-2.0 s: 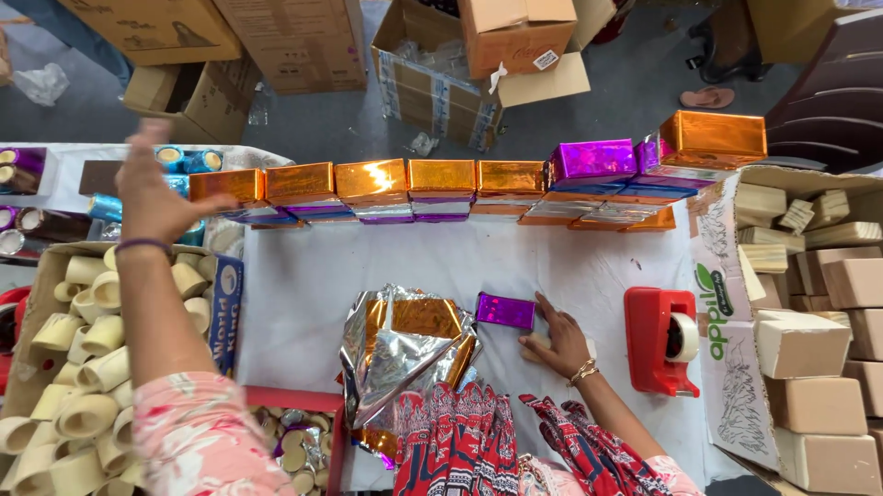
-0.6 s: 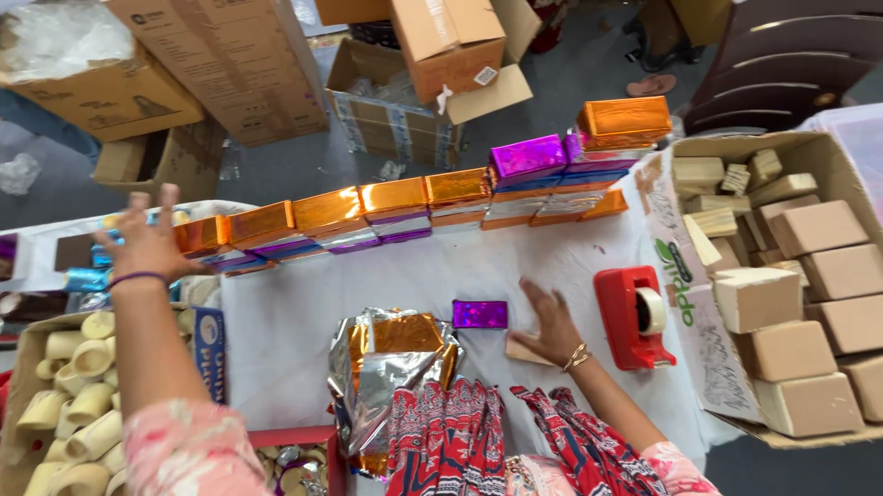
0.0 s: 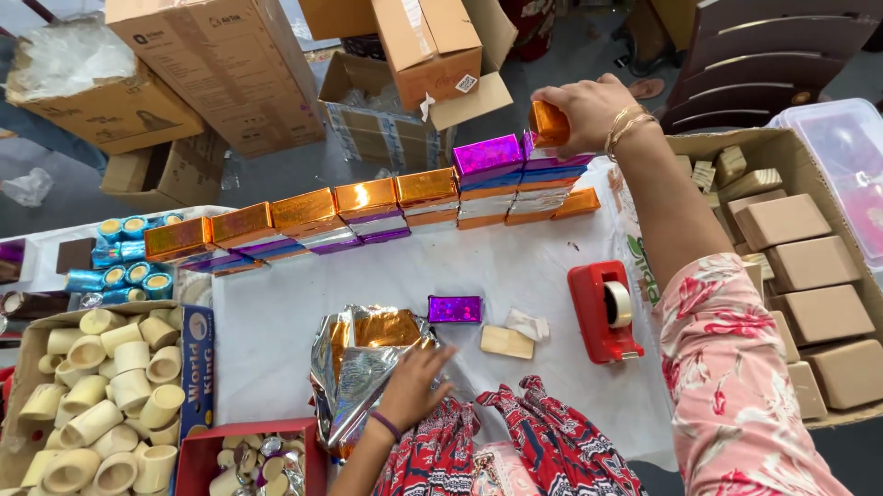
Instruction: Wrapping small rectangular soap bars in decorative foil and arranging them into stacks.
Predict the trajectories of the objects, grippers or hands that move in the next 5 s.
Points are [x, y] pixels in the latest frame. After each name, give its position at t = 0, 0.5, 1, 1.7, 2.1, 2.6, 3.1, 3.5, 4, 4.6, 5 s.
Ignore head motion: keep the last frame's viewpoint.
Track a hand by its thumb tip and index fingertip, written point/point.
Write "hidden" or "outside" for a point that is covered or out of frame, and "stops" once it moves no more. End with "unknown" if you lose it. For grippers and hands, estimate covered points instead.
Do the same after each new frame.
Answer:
orange foil-wrapped bar: [555, 121] [614, 138] [615, 171] [574, 198] [590, 190] [590, 190] [590, 190] [590, 190] hidden hidden hidden
purple foil-wrapped bar: [488, 156] [488, 156] [488, 156] [488, 156] [488, 156] [491, 157] [421, 176] stops
purple foil-wrapped bar: [538, 150] [538, 150] [538, 150] [538, 150] [538, 150] [542, 152] [544, 152] [556, 134] [591, 182] [584, 187] [591, 186]
left hand: [450, 385]/[452, 345] [451, 396]/[450, 369] [447, 405]/[444, 380] [439, 413]/[436, 383] [440, 303]/[425, 267] [485, 184]/[482, 134] [424, 200]/[414, 166] [421, 200]/[418, 166] [424, 204]/[421, 165] [425, 205]/[419, 152] [425, 204]/[421, 159]
right hand: [562, 166]/[533, 91] [607, 171]/[606, 123] [609, 198]/[614, 166] [580, 217]/[580, 186] [555, 176]/[540, 109] [551, 176]/[542, 141] [549, 177]/[539, 137] [552, 172]/[550, 127] [602, 205]/[592, 170] [588, 214]/[579, 174] [579, 188]/[586, 132]

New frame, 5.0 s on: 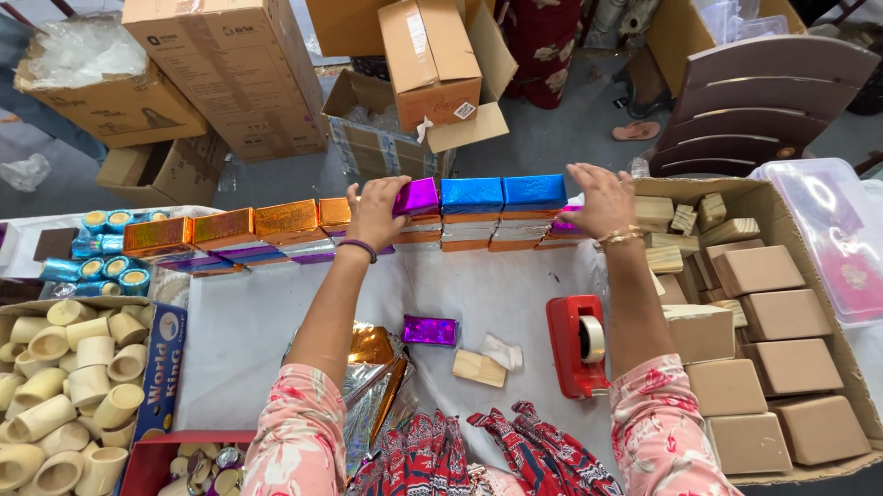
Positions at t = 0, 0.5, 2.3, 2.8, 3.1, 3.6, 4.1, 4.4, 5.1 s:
purple foil-wrapped bar: [429, 331] [429, 331] [386, 295] [342, 198] stops
blue foil-wrapped bar: [534, 192] [534, 192] [534, 192] [534, 192] [534, 192] [517, 191] [519, 231] [491, 307] [501, 312]
blue foil-wrapped bar: [472, 194] [472, 194] [472, 194] [472, 194] [472, 194] [472, 194] [472, 194] [472, 194] [484, 217]
left hand: [407, 222]/[407, 178] [459, 226]/[447, 168] outside outside unknown
right hand: [562, 219]/[572, 165] [534, 217]/[530, 177] [395, 313]/[389, 278] [355, 216]/[342, 181] [351, 220]/[341, 183] [498, 225]/[495, 154] [514, 258]/[512, 218] [491, 324]/[486, 298] [484, 243]/[488, 202]

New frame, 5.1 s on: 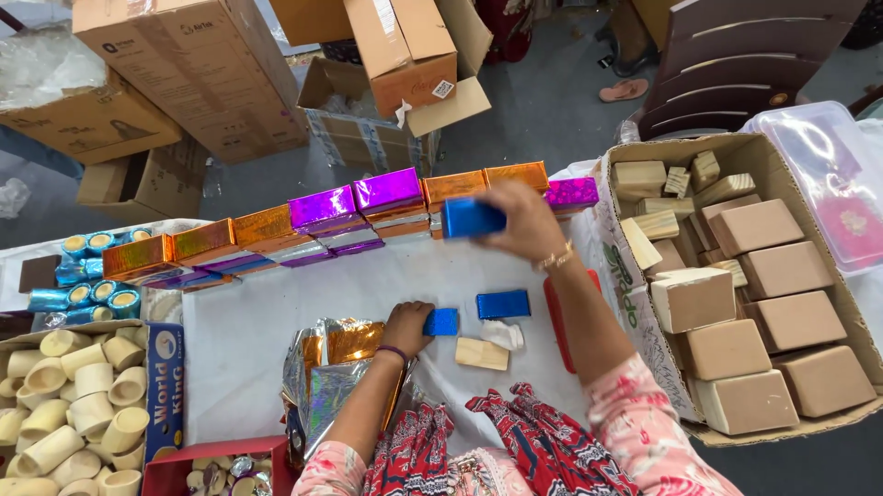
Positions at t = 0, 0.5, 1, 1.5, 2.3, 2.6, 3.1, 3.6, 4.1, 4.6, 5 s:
purple foil-wrapped bar: [571, 193] [571, 193] [591, 153] [453, 178] [463, 177] stops
blue foil-wrapped bar: [437, 322] [437, 322] [437, 322] [437, 322] [443, 324] [463, 286] [493, 269] [497, 274] [559, 245] [568, 238] [572, 235]
blue foil-wrapped bar: [502, 304] [502, 304] [502, 304] [502, 304] [502, 304] [499, 308] [522, 288] [499, 260] [564, 231] [573, 225] [576, 221]
blue foil-wrapped bar: [475, 216] [492, 279] [492, 279] [492, 279] [492, 279] [492, 279] [492, 279] [503, 276] [562, 249] [569, 243] [570, 243]
left hand: [428, 335]/[434, 309] [443, 340]/[434, 300] [408, 369]/[398, 337] [402, 381]/[390, 348] [429, 336]/[436, 310] [458, 303]/[452, 276] [485, 293]/[478, 239] [488, 287]/[480, 261] [551, 259]/[539, 238] [561, 252]/[548, 263] [539, 271]/[536, 266]
right hand: [478, 242]/[478, 199] [536, 225]/[532, 206] [585, 177]/[596, 142] [464, 203]/[453, 164] [516, 293]/[495, 271] [518, 318]/[509, 297] [541, 298]/[529, 272] [517, 276]/[507, 244] [574, 341]/[582, 325] [540, 378]/[541, 363] [534, 359]/[531, 342]

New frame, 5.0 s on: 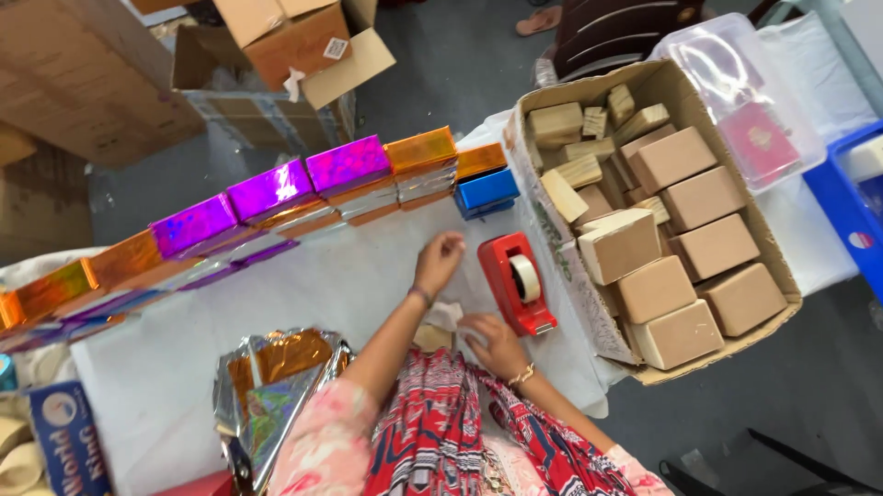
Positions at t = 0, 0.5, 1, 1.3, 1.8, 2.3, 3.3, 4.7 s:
pale unwrapped rectangular block: [433, 338] [422, 332] [389, 354] [389, 362] [389, 362] [389, 362] [397, 360] [401, 344]
small white cloth scrap: [446, 316] [431, 315] [402, 346] [403, 350] [403, 350] [403, 350] [403, 346] [421, 325]
left hand: [463, 245]/[460, 240] [405, 407]/[403, 392] [362, 395]/[346, 368] [305, 263]/[239, 201] [303, 205]/[299, 157] [225, 259]/[216, 169] [396, 374]/[384, 317] [399, 365]/[389, 339]
right hand: [466, 338]/[461, 322] [435, 315]/[427, 301] [401, 367]/[383, 339] [401, 366]/[386, 340] [402, 371]/[387, 346] [401, 371]/[385, 345] [404, 363]/[396, 345] [415, 327]/[416, 318]

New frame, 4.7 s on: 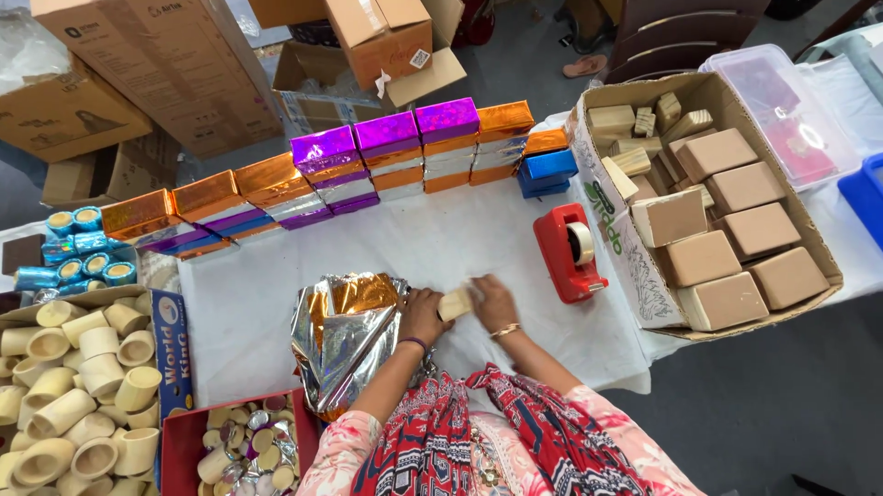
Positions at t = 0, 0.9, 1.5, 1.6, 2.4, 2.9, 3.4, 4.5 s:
small white cloth scrap: [475, 291] [446, 306] [477, 295] [444, 305] [442, 305] [471, 295] stops
right hand: [471, 290]/[472, 282] [450, 314]/[450, 304] [466, 300]/[467, 290] [449, 306]/[449, 296] [446, 312]/[445, 305] [462, 310]/[461, 302] [462, 295]/[462, 286] [462, 292]/[464, 288]

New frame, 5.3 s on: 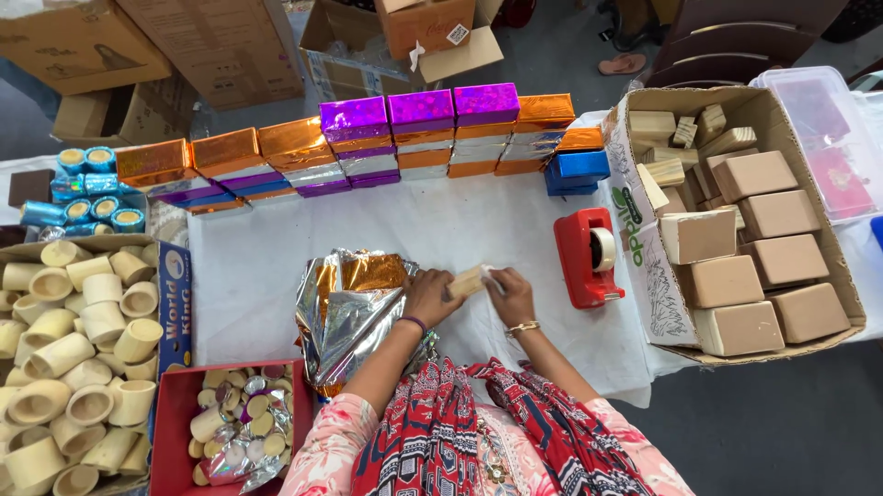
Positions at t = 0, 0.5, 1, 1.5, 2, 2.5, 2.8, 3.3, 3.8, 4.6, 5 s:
small white cloth scrap: [490, 276] [454, 281] [483, 268] [472, 268] [474, 286] [459, 282] [456, 290] [488, 260] [454, 286] [461, 284] [470, 279]
right hand: [488, 277]/[492, 273] [462, 286]/[461, 276] [471, 278]/[473, 269] [472, 275]/[474, 266] [468, 291]/[471, 284] [463, 291]/[461, 281] [456, 296]/[456, 289] [478, 270]/[477, 262] [467, 283]/[462, 277] [461, 289]/[461, 282] [503, 248]/[505, 234]

